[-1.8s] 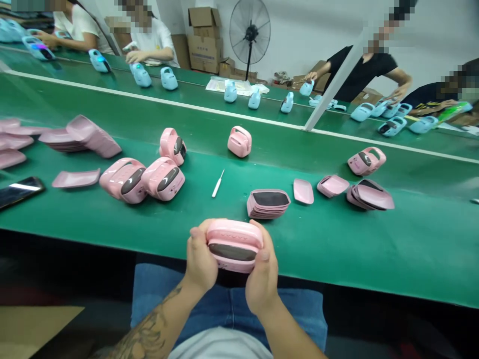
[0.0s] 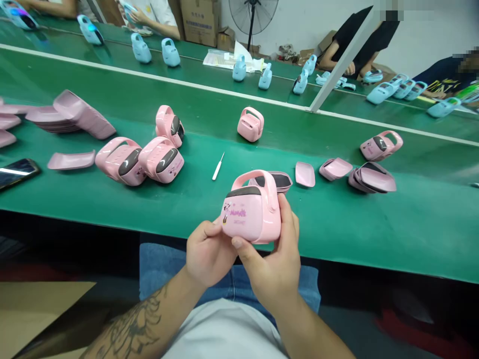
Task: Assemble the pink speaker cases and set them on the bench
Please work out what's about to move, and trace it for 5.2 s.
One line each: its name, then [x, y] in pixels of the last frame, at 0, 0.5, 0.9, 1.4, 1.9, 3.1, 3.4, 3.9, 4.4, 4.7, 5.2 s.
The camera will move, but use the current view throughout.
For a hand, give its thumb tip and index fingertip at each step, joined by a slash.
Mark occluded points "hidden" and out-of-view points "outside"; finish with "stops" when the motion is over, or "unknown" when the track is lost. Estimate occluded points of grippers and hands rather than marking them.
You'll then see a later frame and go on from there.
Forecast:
pink speaker with handle: [251, 209] [284, 176] [304, 130] [318, 131] stops
pink speaker with handle: [251, 124] [251, 124] [251, 124] [251, 124] [251, 124] [272, 106] [260, 164] [216, 242] [219, 236] [221, 232] [219, 239]
pink grille cover with black lining: [278, 181] [278, 181] [278, 181] [278, 181] [273, 173] [325, 142] [325, 156] [258, 208] [241, 226] [238, 230] [230, 245]
left hand: [225, 221]/[246, 201] [254, 190]/[262, 153] [263, 191]/[268, 180] [259, 180]/[263, 177] [261, 185]/[261, 165] [274, 107]/[253, 99] [238, 133]/[254, 151] [227, 276]/[188, 210] unknown
right hand: [236, 234]/[278, 194] [288, 187]/[297, 160] [303, 123]/[312, 123] [285, 162]/[291, 170] [286, 166]/[289, 167] [360, 134]/[325, 126] [379, 157]/[338, 128] [292, 196]/[257, 183] [259, 237]/[241, 203] [241, 258]/[232, 205] [213, 298]/[242, 216]

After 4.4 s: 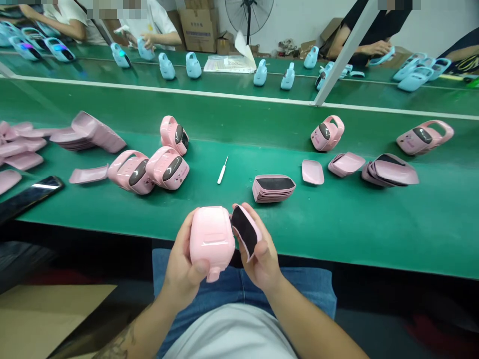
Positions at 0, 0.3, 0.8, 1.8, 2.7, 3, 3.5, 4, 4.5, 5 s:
pink speaker with handle: [222, 243] [223, 240] [223, 246] [228, 252] [229, 245] [226, 248] [226, 241] [242, 230] [238, 237] [248, 242]
pink grille cover with black lining: [245, 231] [242, 235] [236, 250] [243, 261] [243, 249] [240, 256] [238, 250] hidden hidden hidden
right hand: [263, 242]/[245, 207] [245, 265]/[236, 210] [221, 304]/[246, 220] [229, 301]/[246, 236] [233, 286]/[244, 223] [232, 284]/[242, 234] [235, 283]/[250, 241] [270, 233]/[260, 207] [261, 251]/[255, 217] [280, 240]/[271, 227]

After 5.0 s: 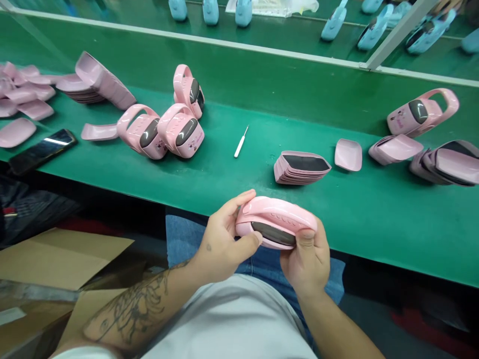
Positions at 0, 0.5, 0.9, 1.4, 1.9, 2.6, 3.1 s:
left hand: [266, 232]/[255, 195] [259, 244]/[263, 201] [262, 246]/[270, 206] [262, 243]/[272, 210] [264, 248]/[274, 212] [267, 244]/[273, 211] [281, 250]/[280, 204]
right hand: [306, 226]/[294, 210] [275, 247]/[293, 213] [276, 249]/[288, 235] [266, 250]/[295, 247] [268, 248]/[298, 247] [265, 240]/[300, 248] [269, 246]/[295, 242]

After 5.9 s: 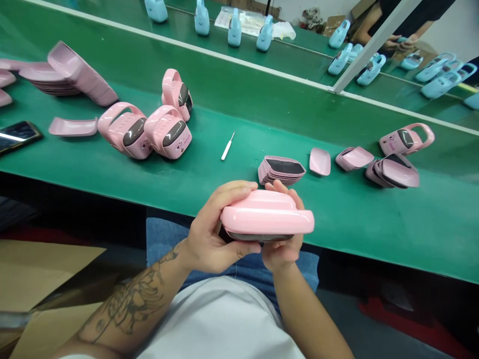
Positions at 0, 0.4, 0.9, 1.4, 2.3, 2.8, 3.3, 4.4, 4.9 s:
pink speaker with handle: [266, 216] [273, 204] [321, 158] [311, 110] [331, 107] stops
pink speaker with handle: [177, 95] [177, 95] [177, 95] [177, 95] [177, 95] [171, 93] hidden [222, 212] [227, 224]
pink grille cover with black lining: [284, 166] [284, 166] [284, 166] [284, 166] [324, 123] [287, 152] [298, 153] [261, 208] [249, 223]
left hand: [266, 254]/[256, 191] [270, 249]/[259, 175] [276, 163]/[275, 125] [271, 170]/[274, 150] [298, 146]/[300, 117] [176, 73]/[166, 79] unknown

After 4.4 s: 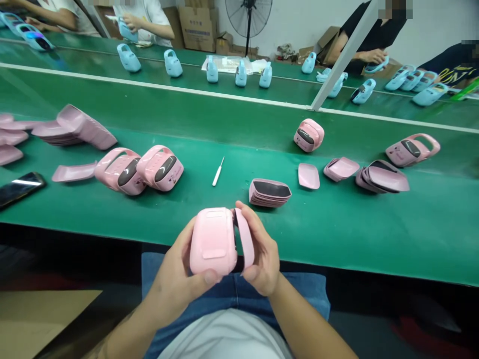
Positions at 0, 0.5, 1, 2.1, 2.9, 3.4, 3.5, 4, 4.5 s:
pink speaker with handle: [214, 242] [219, 254] [222, 265] [221, 266] [226, 252] [221, 268] [221, 268] [215, 261] [236, 243]
pink grille cover with black lining: [245, 238] [237, 254] [235, 267] [231, 274] [235, 257] [230, 279] [229, 278] [222, 274] hidden
left hand: [223, 267]/[216, 217] [217, 262]/[222, 225] [231, 279]/[221, 223] [236, 267]/[227, 231] [240, 247]/[232, 223] [242, 287]/[227, 236] [241, 294]/[227, 237] [229, 289]/[218, 237] [225, 281]/[219, 214]
right hand: [250, 269]/[242, 209] [229, 292]/[238, 226] [230, 306]/[236, 240] [226, 307]/[230, 244] [227, 304]/[237, 228] [227, 313]/[227, 260] [226, 312]/[227, 267] [224, 309]/[226, 264] [263, 254]/[252, 219]

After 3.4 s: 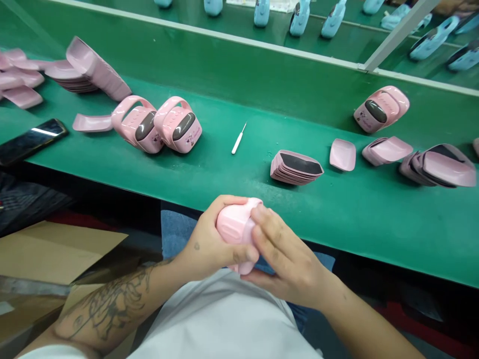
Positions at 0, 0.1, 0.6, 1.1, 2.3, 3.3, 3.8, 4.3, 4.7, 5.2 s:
pink speaker with handle: [239, 233] [239, 233] [235, 225] [259, 211] [254, 209] [267, 211] [259, 198] [243, 200] [239, 201] [276, 219]
left hand: [264, 255]/[248, 204] [263, 261]/[248, 205] [253, 255]/[243, 203] [251, 247]/[244, 178] [233, 202]/[240, 182] [253, 229]/[251, 186] [212, 178]/[250, 181] [200, 165]/[233, 183] [200, 169]/[225, 178] [267, 254]/[265, 190]
right hand: [242, 273]/[254, 227] [241, 272]/[253, 233] [239, 269]/[251, 231] [285, 227]/[277, 190] [279, 226]/[273, 188] [306, 215]/[275, 193] [304, 204]/[274, 183] [298, 204]/[261, 185] [285, 218]/[259, 180] [341, 216]/[286, 196]

